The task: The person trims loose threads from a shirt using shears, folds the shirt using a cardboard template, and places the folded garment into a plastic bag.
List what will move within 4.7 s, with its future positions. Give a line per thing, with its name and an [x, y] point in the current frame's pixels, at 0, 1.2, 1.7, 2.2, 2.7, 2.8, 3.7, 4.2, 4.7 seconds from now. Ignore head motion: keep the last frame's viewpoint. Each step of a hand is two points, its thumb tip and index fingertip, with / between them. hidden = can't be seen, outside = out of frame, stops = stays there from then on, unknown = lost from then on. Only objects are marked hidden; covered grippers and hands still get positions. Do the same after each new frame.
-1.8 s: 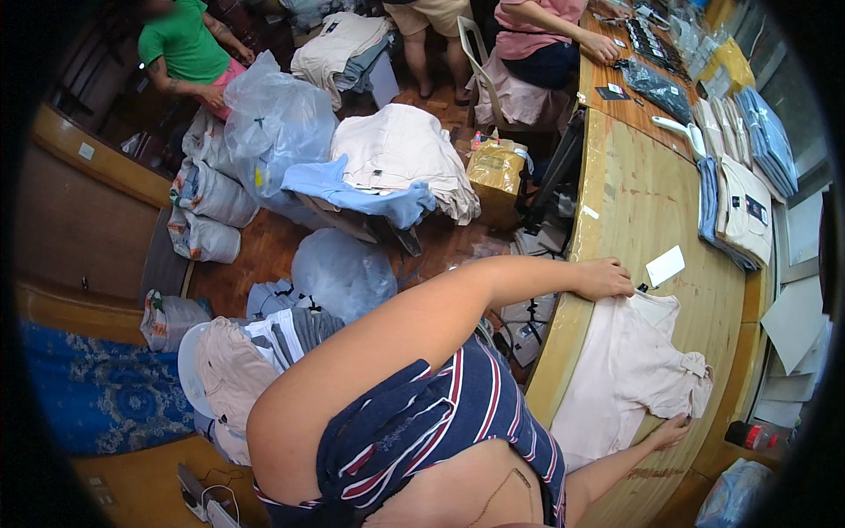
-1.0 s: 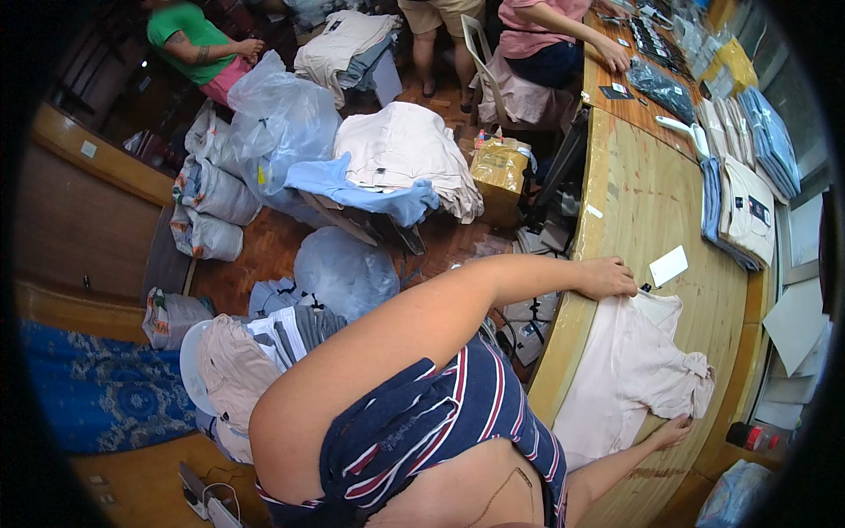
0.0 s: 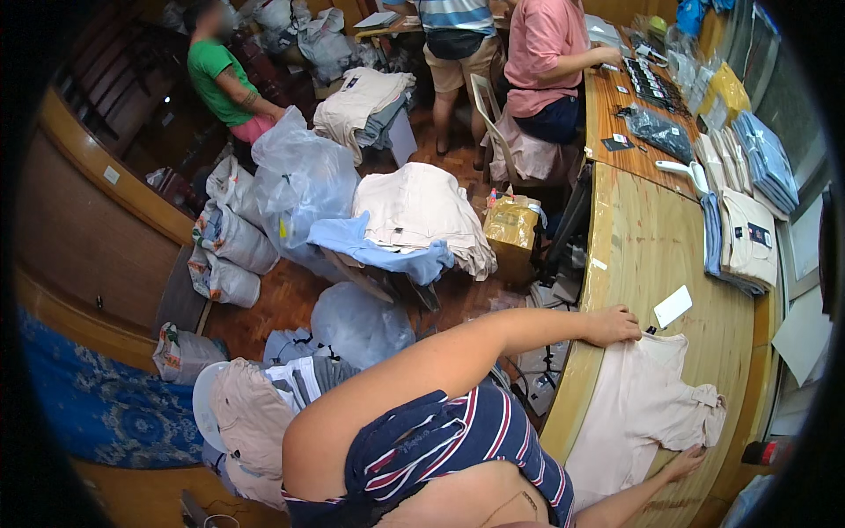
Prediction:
pale pink shirt with tag: [636, 407] [638, 409] [637, 406] [634, 410] [619, 425] [615, 428] [604, 456] [600, 474] [602, 447]
left hand: [626, 342]/[634, 339] [626, 341]/[634, 338] [625, 341]/[632, 337] [620, 339]/[630, 337] [617, 334]/[636, 335] [617, 333]/[636, 333] [616, 326]/[636, 325] [618, 408]/[643, 406] [611, 453]/[636, 458]
right hand: [699, 444]/[707, 449] [701, 444]/[709, 448] [700, 442]/[709, 446] [698, 442]/[705, 447] [702, 437]/[711, 449] [710, 431]/[715, 447] outside outside outside

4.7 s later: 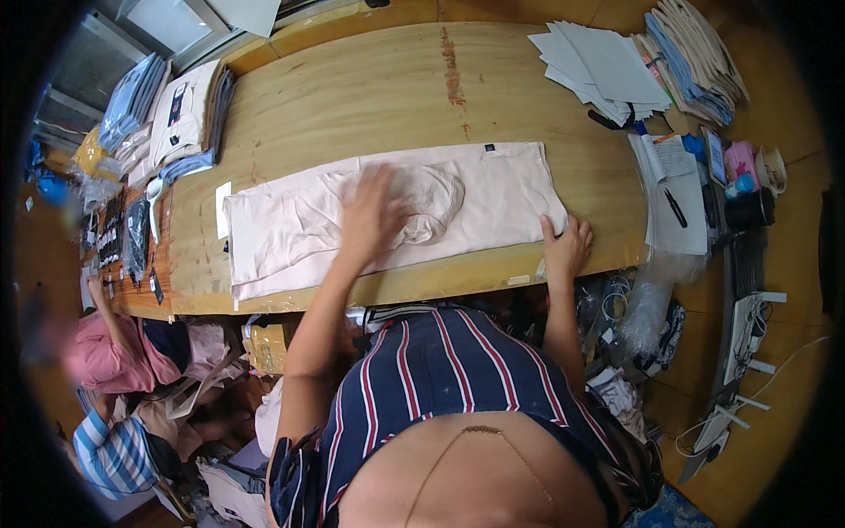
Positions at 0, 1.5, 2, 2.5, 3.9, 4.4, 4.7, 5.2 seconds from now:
pale pink shirt with tag: [396, 214] [379, 222] [360, 223] [338, 229] [357, 227] [376, 242] [383, 229] [387, 222]
left hand: [395, 203]/[390, 170] [453, 206]/[437, 173] [423, 218]/[419, 174] [498, 266]/[483, 216] [485, 220]/[486, 215] [316, 286]/[318, 279] [308, 246]/[305, 258] [313, 232]/[300, 240]
right hand: [546, 219]/[571, 215] [503, 211]/[505, 198] [466, 267]/[460, 245] [438, 192]/[427, 161] [516, 135]/[497, 130] [335, 178]/[340, 165] [347, 158]/[353, 145] [356, 150]/[363, 131]

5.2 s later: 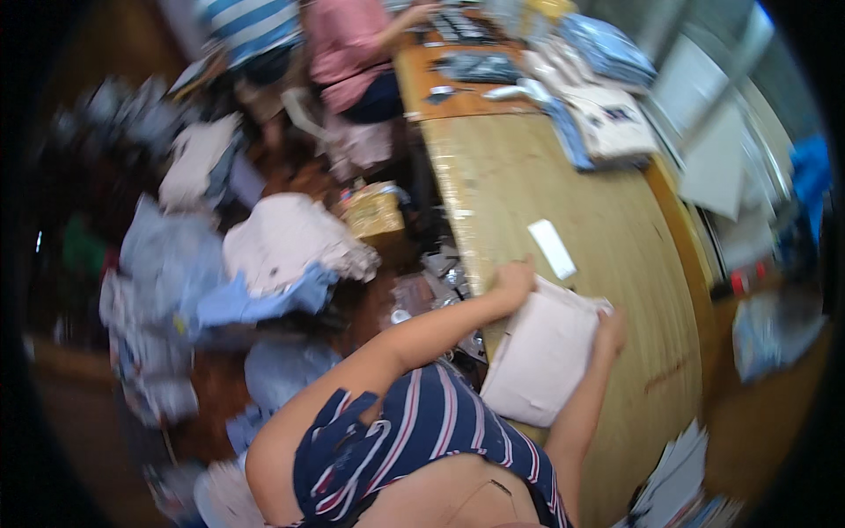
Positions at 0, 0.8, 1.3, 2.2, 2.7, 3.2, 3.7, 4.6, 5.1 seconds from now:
pale pink shirt with tag: [544, 351] [606, 310] [569, 328] [567, 294] [644, 107] [616, 133] hidden hidden hidden
pale pink shirt with tag: [231, 494] [231, 494] [231, 494] [231, 494] [231, 494] [231, 494] [231, 494] outside outside
left hand: [533, 285]/[524, 272] [544, 285]/[547, 282] [555, 336]/[559, 308] [503, 297]/[508, 259] [591, 81]/[597, 56] [643, 137]/[646, 123] [655, 197]/[661, 175] outside outside
right hand: [601, 311]/[615, 312] [629, 368]/[629, 359] [568, 382]/[586, 373] [557, 357]/[557, 339] [636, 151]/[640, 149] [610, 167]/[623, 178] [367, 516]/[366, 522] [249, 495]/[250, 493] outside

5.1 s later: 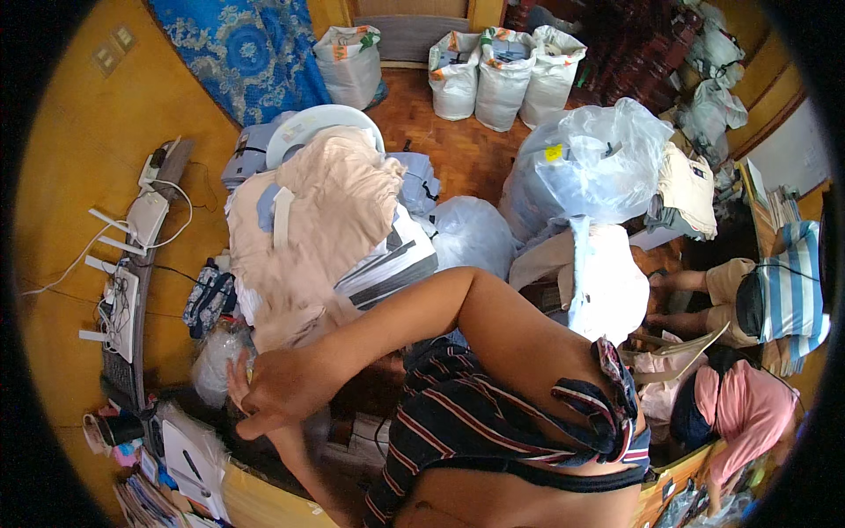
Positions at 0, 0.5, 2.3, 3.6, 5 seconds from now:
pale pink shirt with tag: [310, 251] [233, 512] outside outside outside
left hand: [261, 397]/[241, 386] outside outside outside outside
right hand: [274, 425]/[252, 411] [274, 473]/[258, 470] outside outside outside

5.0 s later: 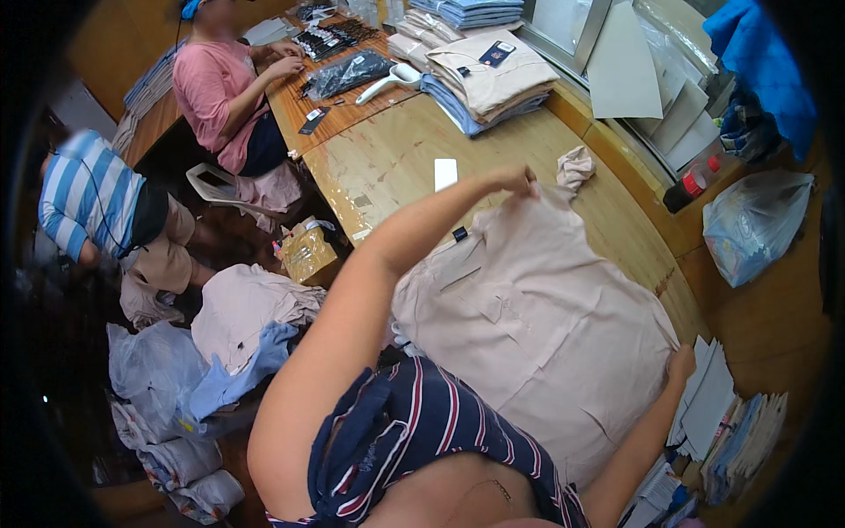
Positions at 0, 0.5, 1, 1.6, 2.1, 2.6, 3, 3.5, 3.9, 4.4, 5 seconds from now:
pale pink shirt with tag: [541, 330] [590, 309] [740, 364] [564, 325] [549, 318] [546, 335] [547, 331] [538, 333] [527, 329] [524, 317] [527, 313]
gray cardboard template sheet: [706, 399] [706, 399] [706, 399] [706, 399] [706, 399] [706, 399] [706, 399] [706, 399] [704, 397] [731, 333] [577, 346]
left hand: [530, 199]/[525, 187] [610, 20]/[613, 27] outside [467, 261]/[468, 255] [434, 274]/[448, 246] [493, 215]/[485, 184] [491, 189]/[484, 187] [509, 184]/[496, 181] [514, 184]/[510, 179] [493, 194]/[493, 191] [500, 185]/[496, 178]

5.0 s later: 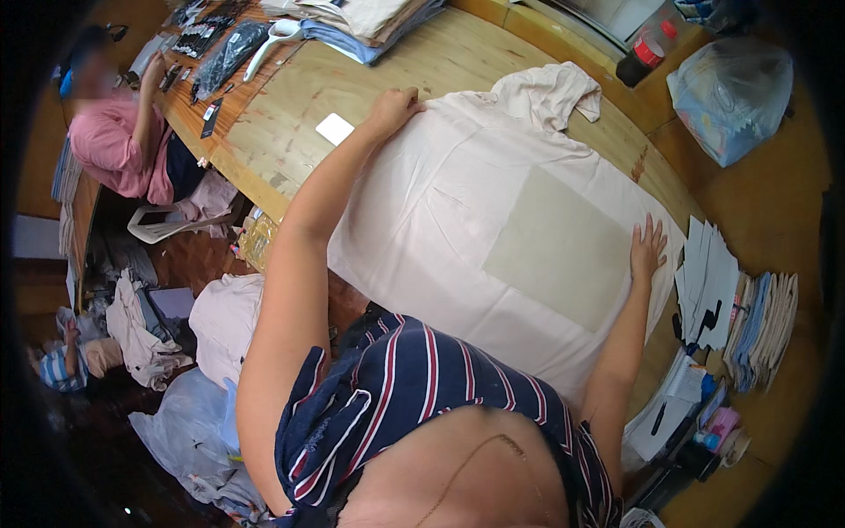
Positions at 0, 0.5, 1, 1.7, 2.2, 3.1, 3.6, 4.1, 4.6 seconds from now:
pale pink shirt with tag: [495, 231] [518, 247] [518, 247] [518, 247] [521, 245] [499, 284] [487, 265] [481, 280] [500, 292]
gray cardboard template sheet: [561, 248] [560, 252] [447, 218] [440, 215] [437, 250] stops
left hand: [420, 104]/[414, 98] [522, 246]/[514, 203] [382, 206]/[379, 177] [408, 244]/[399, 217] [486, 98]/[480, 90] [360, 246]/[381, 218] [368, 248]/[386, 220] [361, 234]/[372, 197] [414, 192]/[437, 148]
right hand: [637, 229]/[651, 217] [624, 273]/[640, 259] [520, 237]/[533, 212] [511, 237]/[527, 213] [670, 238]/[672, 224] [619, 369]/[618, 363] [514, 103]/[513, 96] [462, 386]/[465, 396] [594, 324]/[604, 320]

